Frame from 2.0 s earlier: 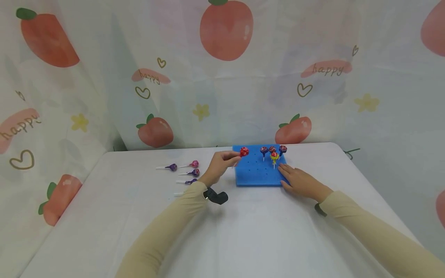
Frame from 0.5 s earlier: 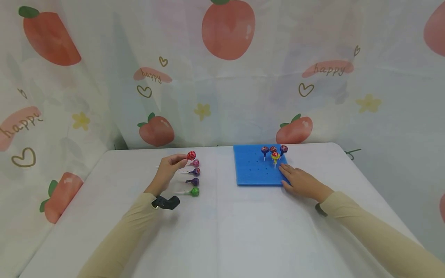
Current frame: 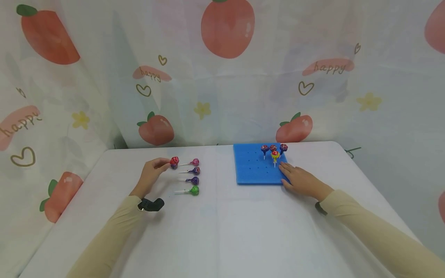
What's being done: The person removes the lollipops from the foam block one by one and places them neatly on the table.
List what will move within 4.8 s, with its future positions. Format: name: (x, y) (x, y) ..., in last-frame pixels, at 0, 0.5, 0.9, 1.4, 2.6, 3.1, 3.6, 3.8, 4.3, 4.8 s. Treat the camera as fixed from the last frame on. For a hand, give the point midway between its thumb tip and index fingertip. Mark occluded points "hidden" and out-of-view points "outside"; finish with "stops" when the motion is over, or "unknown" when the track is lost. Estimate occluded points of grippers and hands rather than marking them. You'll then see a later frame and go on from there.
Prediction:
red lollipop: (174, 161) (168, 167) (171, 171) (174, 173) (174, 174) (174, 174) (173, 174) (173, 173) stops
left hand: (180, 162) (173, 168) (175, 170) (178, 172) (178, 173) (177, 173) stops

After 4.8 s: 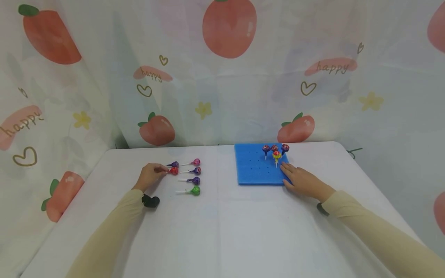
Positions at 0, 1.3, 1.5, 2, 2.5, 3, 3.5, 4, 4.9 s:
left hand: (176, 172) (176, 172) (175, 172) (172, 168) (185, 158) (216, 150) (241, 146) (258, 147) (271, 150)

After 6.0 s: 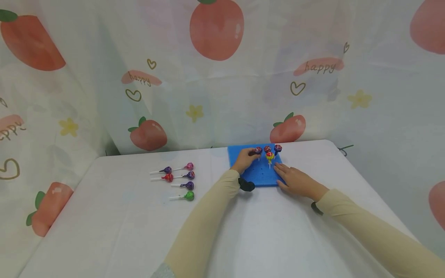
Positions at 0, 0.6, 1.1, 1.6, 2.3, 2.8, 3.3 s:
purple lollipop: (259, 151) (254, 146) (251, 145) (242, 146) (223, 150) (203, 154) (180, 158)
left hand: (268, 154) (265, 149) (262, 148) (253, 150) (234, 155) (210, 161) (187, 164)

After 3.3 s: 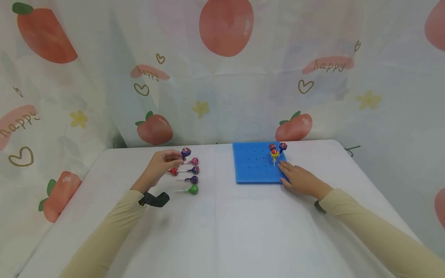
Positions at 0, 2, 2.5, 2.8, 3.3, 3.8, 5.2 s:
purple lollipop: (186, 153) (170, 178) stops
left hand: (192, 159) (173, 176) (171, 177) (172, 179) (173, 179) (173, 179) (198, 161)

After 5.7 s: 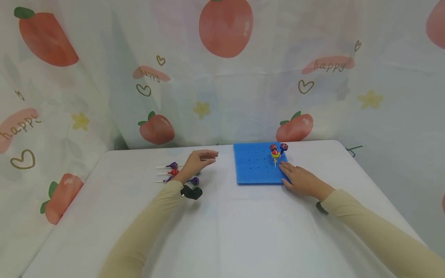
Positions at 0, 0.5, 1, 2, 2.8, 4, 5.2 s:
yellow lollipop: (275, 154) (275, 154) (275, 154) (277, 155) (278, 158) (264, 148) (246, 156)
left hand: (224, 157) (248, 155) (265, 155) (283, 157) (285, 161) (273, 152) (250, 160)

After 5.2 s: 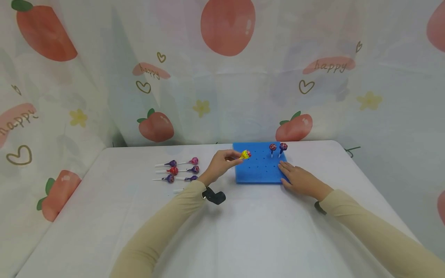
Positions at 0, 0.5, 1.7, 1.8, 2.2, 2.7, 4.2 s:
yellow lollipop: (245, 155) (233, 161) (192, 169) (188, 169) (171, 172) (167, 180) (165, 187)
left hand: (250, 159) (237, 162) (196, 168) (192, 168) (177, 172) (171, 180) (170, 188)

